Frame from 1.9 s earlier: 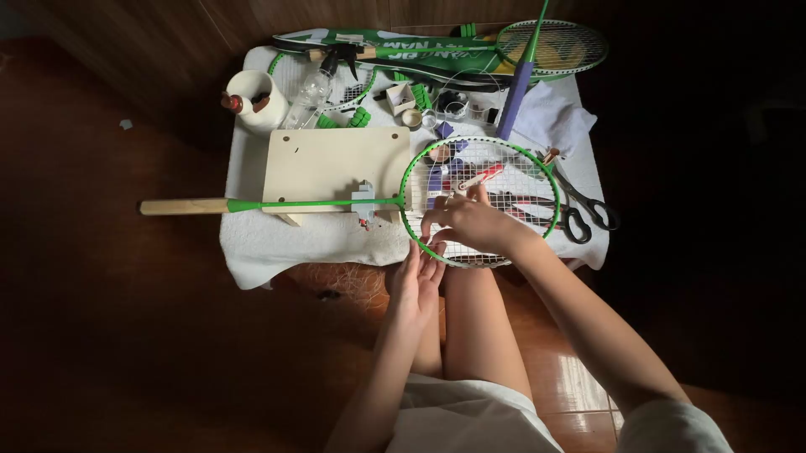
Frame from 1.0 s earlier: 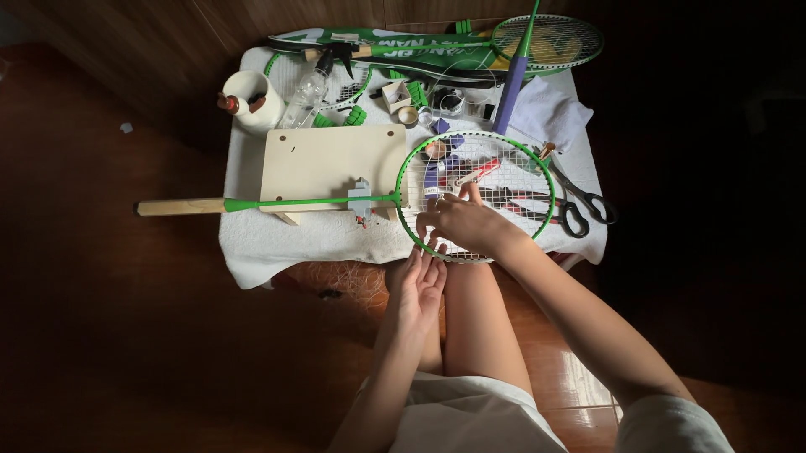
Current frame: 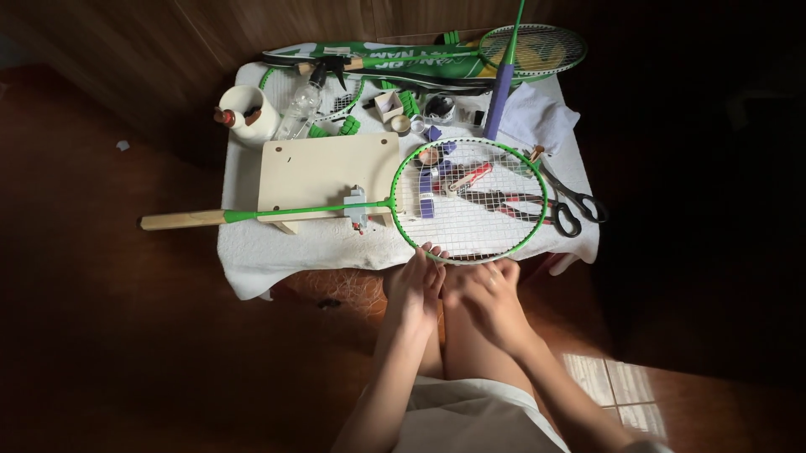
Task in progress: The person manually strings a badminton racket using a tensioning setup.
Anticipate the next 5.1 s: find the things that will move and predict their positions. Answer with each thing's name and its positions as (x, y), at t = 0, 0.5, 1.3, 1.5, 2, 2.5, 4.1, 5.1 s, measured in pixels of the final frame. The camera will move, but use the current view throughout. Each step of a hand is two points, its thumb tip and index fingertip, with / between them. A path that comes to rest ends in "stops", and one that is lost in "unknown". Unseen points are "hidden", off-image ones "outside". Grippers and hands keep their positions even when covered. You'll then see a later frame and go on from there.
white racket string: (443, 279) (446, 298) (439, 273) (439, 268) (436, 270) (438, 266) (462, 311) (465, 298)
left hand: (418, 252)/(428, 249) (450, 306)/(463, 307) (440, 312)/(449, 314) (440, 315)/(449, 313) (437, 313)/(446, 312) (434, 284)/(433, 276) (430, 246)/(446, 261) (427, 248)/(447, 264)
right hand: (464, 299)/(456, 295) (473, 353)/(470, 349) (465, 266)/(456, 258) (457, 235)/(451, 231) (454, 233)/(448, 228) (445, 244)/(442, 243) (489, 353)/(480, 351) (570, 372)/(565, 369)

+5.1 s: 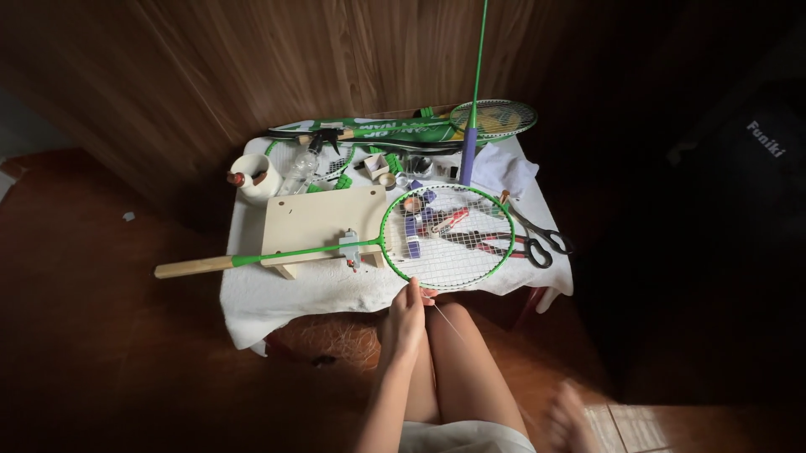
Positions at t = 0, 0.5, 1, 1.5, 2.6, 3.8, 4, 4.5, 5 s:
white racket string: (453, 328) (462, 338) (419, 305) (419, 300) (443, 292) (437, 288) (435, 287) stops
left hand: (415, 280)/(434, 295) (413, 278)/(431, 293) (415, 275)/(425, 287) (418, 275)/(426, 287) (413, 281)/(423, 298) (403, 271)/(419, 287) stops
right hand: (561, 399)/(555, 397) (599, 403)/(601, 388) (425, 308)/(420, 308) (428, 307)/(417, 307) (454, 186)/(454, 187) (442, 202)/(425, 208) (445, 202)/(424, 212) (433, 214)/(423, 224) (429, 222)/(419, 230)

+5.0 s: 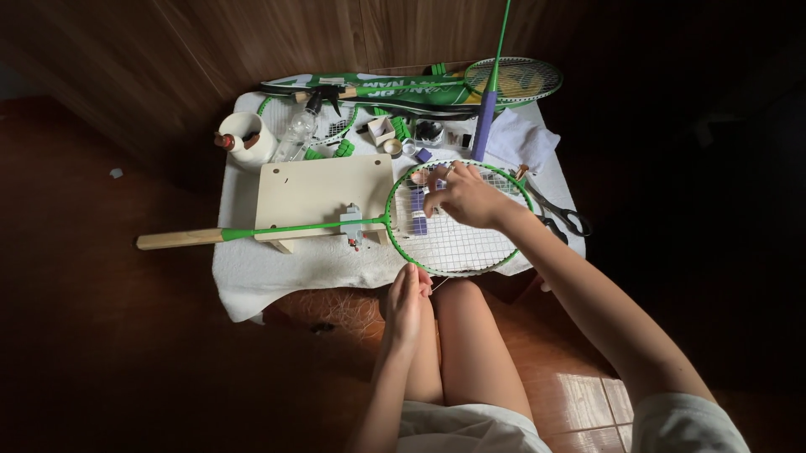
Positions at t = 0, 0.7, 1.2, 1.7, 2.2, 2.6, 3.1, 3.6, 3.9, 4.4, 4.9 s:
white racket string: (438, 286) (438, 284) (439, 287) (442, 287) (443, 288) (441, 287) (442, 304) (422, 297) (428, 298) (421, 306) (418, 298)
left hand: (408, 266)/(427, 282) (409, 265)/(427, 283) (409, 268)/(428, 283) (411, 269)/(429, 285) (412, 269)/(430, 285) (411, 268)/(429, 285) (409, 271)/(428, 289) (415, 320)/(428, 333) (426, 340)/(442, 350) (396, 312)/(404, 298) (404, 299)/(410, 288)
right hand: (440, 210)/(428, 219) (441, 229)/(428, 239) (437, 195)/(423, 205) (448, 177)/(424, 191) (446, 183)/(422, 190) (445, 212)/(428, 223) (491, 202)/(473, 196) (541, 317)/(524, 319) (450, 316)/(450, 316) (422, 301)/(428, 310) (421, 296)/(422, 306)

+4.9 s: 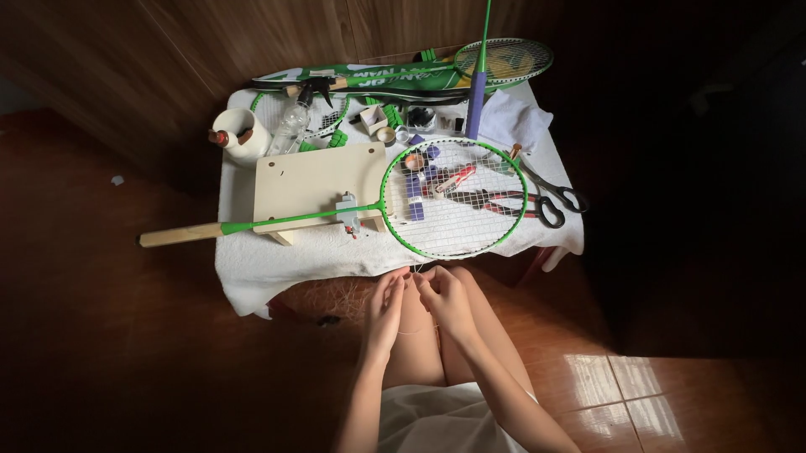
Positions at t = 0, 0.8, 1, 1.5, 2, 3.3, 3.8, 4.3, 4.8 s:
white racket string: (414, 279) (416, 267) (416, 266) (411, 266) (415, 262) (417, 257) stops
left hand: (400, 280)/(407, 270) (417, 258)/(414, 260) (415, 258)/(414, 261) (404, 250)/(402, 248) (410, 242)/(413, 247) stops
right hand: (417, 277)/(419, 287) (419, 273)/(414, 278) (419, 270)/(415, 275) (418, 269)/(407, 271) (421, 265)/(409, 267) (419, 258)/(409, 258) stops

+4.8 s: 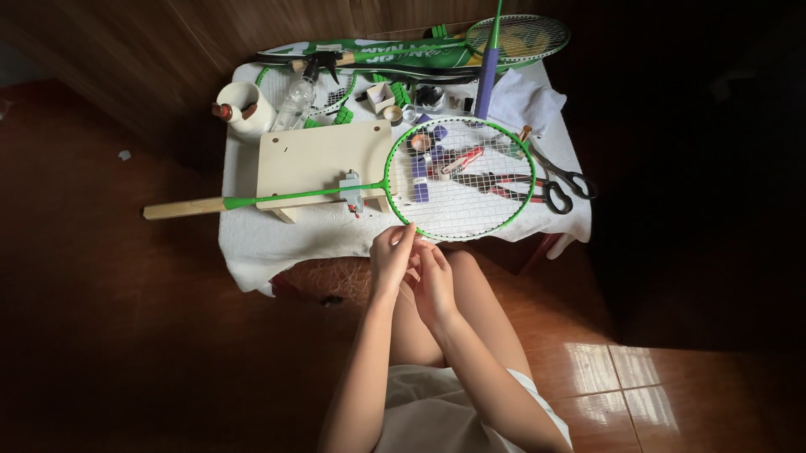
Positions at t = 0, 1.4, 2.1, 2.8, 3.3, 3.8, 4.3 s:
white racket string: (421, 242) (454, 275) (452, 266) (461, 272) (466, 269) (469, 267) (452, 273)
left hand: (411, 225)/(414, 233) (397, 214)/(428, 225) (396, 213)/(408, 212) (390, 208)/(417, 210) (391, 209)/(416, 209) (391, 210)/(413, 210) (389, 210)/(408, 208)

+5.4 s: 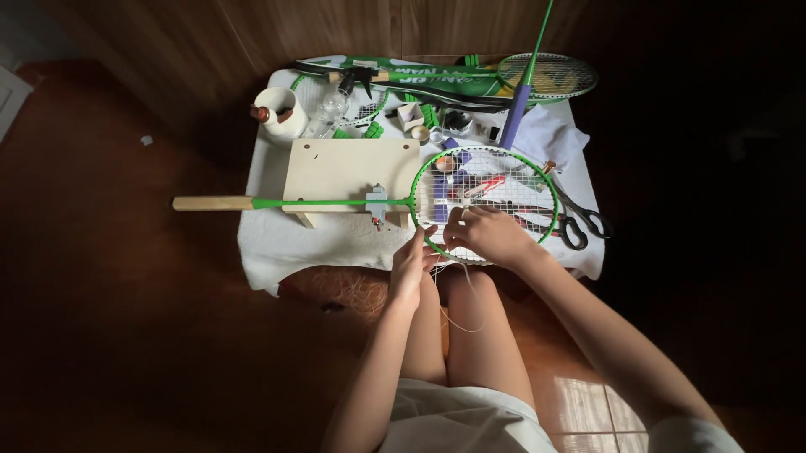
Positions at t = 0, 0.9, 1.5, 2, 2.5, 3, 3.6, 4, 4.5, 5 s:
white racket string: (461, 325) (454, 349) (456, 349) (455, 350) (460, 329) (448, 334) (450, 319) (454, 324) stops
left hand: (420, 229)/(437, 229) (422, 234)/(436, 232) (420, 247)/(432, 241) (420, 245)/(433, 239) (423, 242)/(433, 242) stops
right hand: (456, 243)/(449, 240) (446, 237)/(444, 225) (451, 257)/(447, 236) (451, 257)/(445, 235) (443, 234)/(434, 224) (458, 195)/(449, 189) (453, 170)/(458, 154) (445, 231)/(445, 221) (440, 236)/(443, 223) (453, 250)/(445, 224)

